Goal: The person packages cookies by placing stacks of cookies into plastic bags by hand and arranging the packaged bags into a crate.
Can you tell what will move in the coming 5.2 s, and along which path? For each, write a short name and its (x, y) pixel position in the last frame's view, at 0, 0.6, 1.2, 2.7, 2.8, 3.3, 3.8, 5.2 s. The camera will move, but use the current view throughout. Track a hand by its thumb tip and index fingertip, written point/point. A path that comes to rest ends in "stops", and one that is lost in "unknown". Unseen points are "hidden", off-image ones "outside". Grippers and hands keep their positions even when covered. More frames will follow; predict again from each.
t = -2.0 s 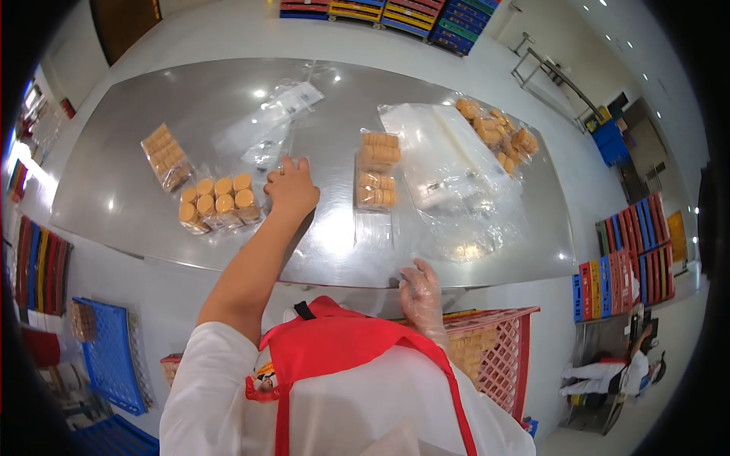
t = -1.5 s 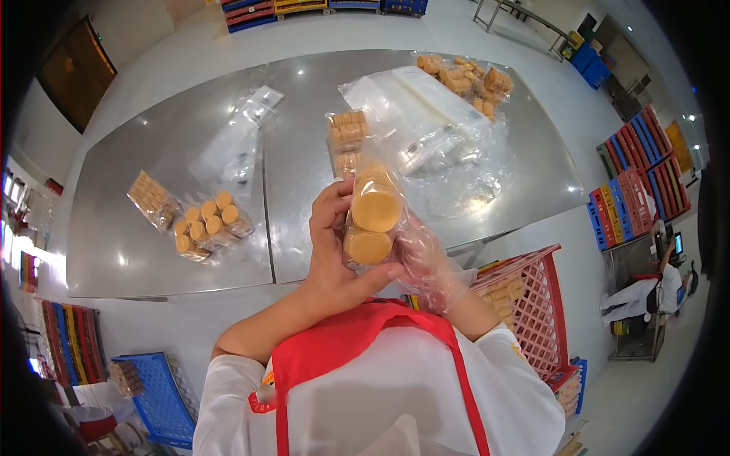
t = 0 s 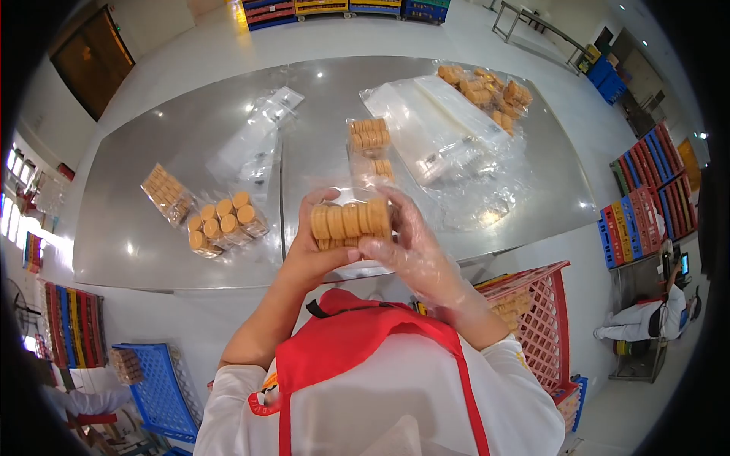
large clear bag of cookie packs: (371, 156) (371, 156) (371, 156) (371, 156) (371, 156) (371, 156) (371, 156) (393, 186)
small wrapped pack of cookies: (350, 222) (353, 278) (333, 281) (349, 312) (349, 310) (357, 300) (417, 234) (426, 204)
left hand: (356, 252)/(337, 193) (335, 242)/(339, 246) (309, 251)/(307, 259) (333, 294)/(335, 289) (350, 308)/(337, 289) (358, 324)/(341, 288) (409, 229)/(394, 240) (422, 239)/(437, 219)
right hand: (373, 240)/(377, 191) (358, 238)/(356, 232) (332, 241)/(332, 245) (362, 286)/(355, 285) (359, 297)/(356, 289) (370, 293)/(360, 276) (424, 230)/(420, 205) (433, 216)/(421, 201)

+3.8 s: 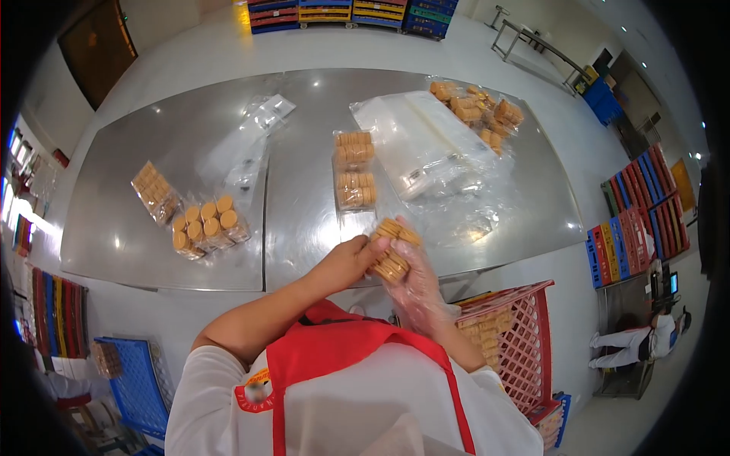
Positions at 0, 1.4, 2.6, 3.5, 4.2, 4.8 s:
large clear bag of cookie packs: (355, 177) (373, 199) (350, 205) (357, 216) (347, 219) (275, 350)
small wrapped pack of cookies: (392, 250) (404, 219) hidden (356, 166) (341, 164) hidden
left hand: (385, 244)/(370, 254) (398, 254)/(414, 235) (366, 181)/(389, 148) (304, 223)/(350, 168) (342, 237)/(301, 167) (236, 395)/(225, 368)
right hand: (398, 245)/(397, 220) (411, 231)/(401, 216) (366, 216)/(363, 202) (410, 127)/(405, 130) (377, 92)/(370, 94) (252, 410)/(245, 419)

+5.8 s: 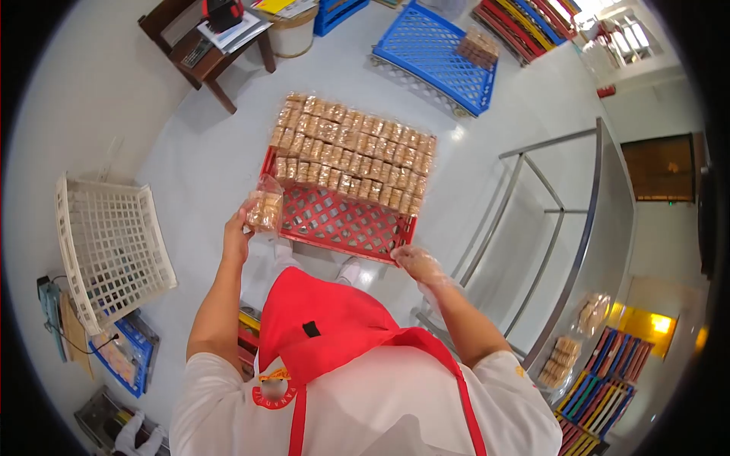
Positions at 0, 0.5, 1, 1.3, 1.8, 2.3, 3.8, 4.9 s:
large clear bag of cookie packs: (266, 209) (269, 158) (277, 160) (275, 163) (281, 170) (287, 166) (288, 160) hidden
left hand: (242, 208)/(254, 202) (250, 153)/(258, 152) (271, 155)/(278, 152) (260, 159)/(266, 159) (274, 171)/(267, 153) (277, 160)/(275, 146) (281, 175)/(298, 184) (491, 298)/(488, 296)
right hand: (398, 256)/(396, 254) (281, 160)/(284, 165) (296, 161)/(299, 160) (286, 161)/(286, 161) (292, 166)/(291, 167) (301, 167)/(301, 170) (374, 186)/(369, 200) (446, 418)/(434, 416)

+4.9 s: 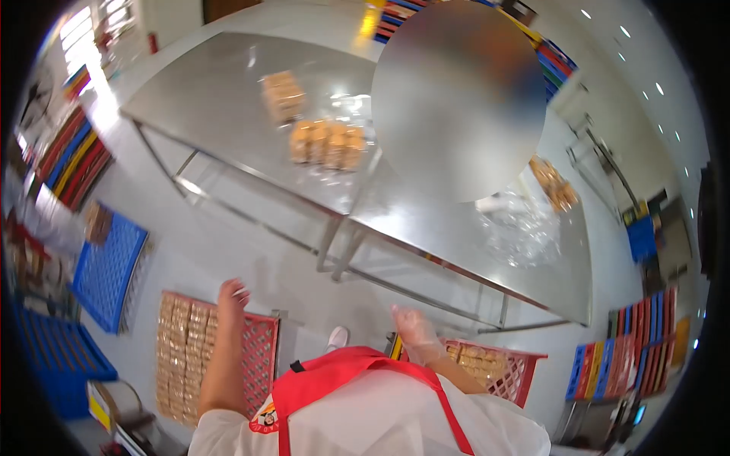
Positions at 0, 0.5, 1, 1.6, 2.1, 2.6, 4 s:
long clear plastic bag: hidden hidden (388, 102) (448, 126) (518, 201) (463, 190) (467, 193)
left hand: (235, 287)/(239, 284) (403, 124)/(400, 114) (379, 111)/(378, 108) (434, 132)/(434, 130) (465, 213)/(465, 205) (454, 181)/(462, 174) (471, 181)/(465, 187)
right hand: (393, 310)/(397, 316) (491, 233)/(483, 247) (504, 230)/(497, 243) (493, 230)/(492, 237) (535, 170)/(528, 171) (468, 182)/(476, 167) (472, 172)/(472, 168)

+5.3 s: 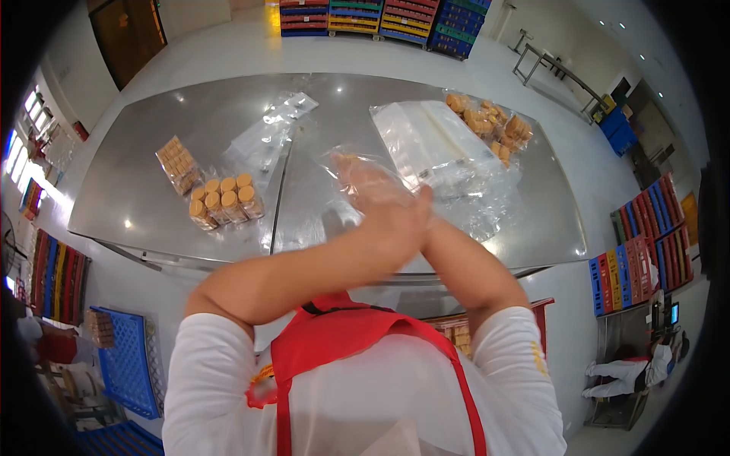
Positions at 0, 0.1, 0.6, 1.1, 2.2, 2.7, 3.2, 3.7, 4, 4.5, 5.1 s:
long clear plastic bag: (371, 188) (381, 194) (379, 234) (403, 239) (347, 132) stops
small wrapped pack of cookies: (249, 195) (249, 195) (249, 195) (249, 195) (245, 188) (314, 176) (321, 164) (310, 177) (325, 183) (338, 230) (334, 256)
left hand: (405, 243)/(417, 216) (425, 264)/(436, 241) (319, 170)/(319, 177) (353, 199)/(352, 204) (268, 192)/(256, 170) (296, 174)/(289, 141) (318, 205)/(288, 135) (312, 194)/(301, 147) (282, 174)/(313, 158) (322, 215)/(320, 199) (320, 228)/(317, 228)
right hand: (348, 187)/(340, 165) (342, 174)/(342, 153) (354, 261)/(345, 197) (370, 252)/(370, 212) (393, 250)/(390, 250) (345, 165)/(322, 164) (353, 168)/(347, 145) (342, 202)/(338, 164) (361, 169)/(340, 160) (346, 201)/(339, 198) (342, 220)/(340, 230)

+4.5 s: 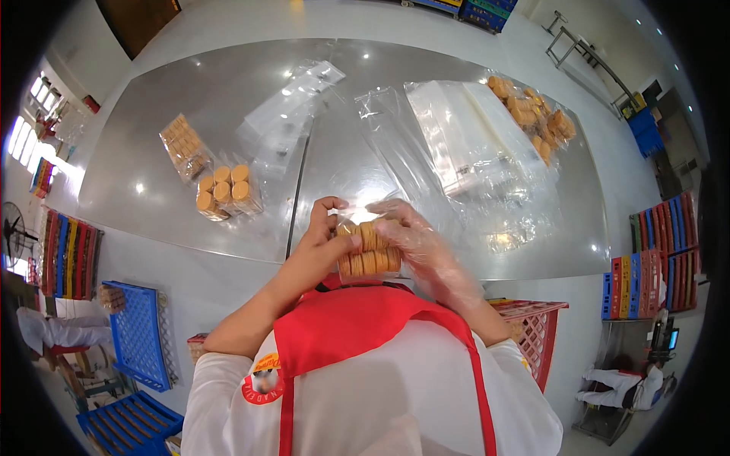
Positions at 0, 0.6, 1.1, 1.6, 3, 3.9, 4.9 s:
long clear plastic bag: (397, 142) (397, 142) (397, 142) (397, 142) (415, 141) (458, 194) (438, 174)
small wrapped pack of cookies: (368, 249) (361, 267) (353, 273) (348, 267) (534, 276) (506, 221) (460, 136)
left hand: (351, 232)/(349, 207) (346, 239)/(343, 237) (333, 250)/(343, 247) (347, 287)/(336, 258) (439, 198)/(446, 196) (437, 187)/(477, 155) (415, 227)/(409, 163)
right hand: (383, 223)/(373, 210) (373, 235)/(370, 245) (364, 247)/(356, 242) (368, 249)/(355, 251) (527, 288)/(533, 242) (461, 234)/(492, 187) (415, 153)/(446, 108)

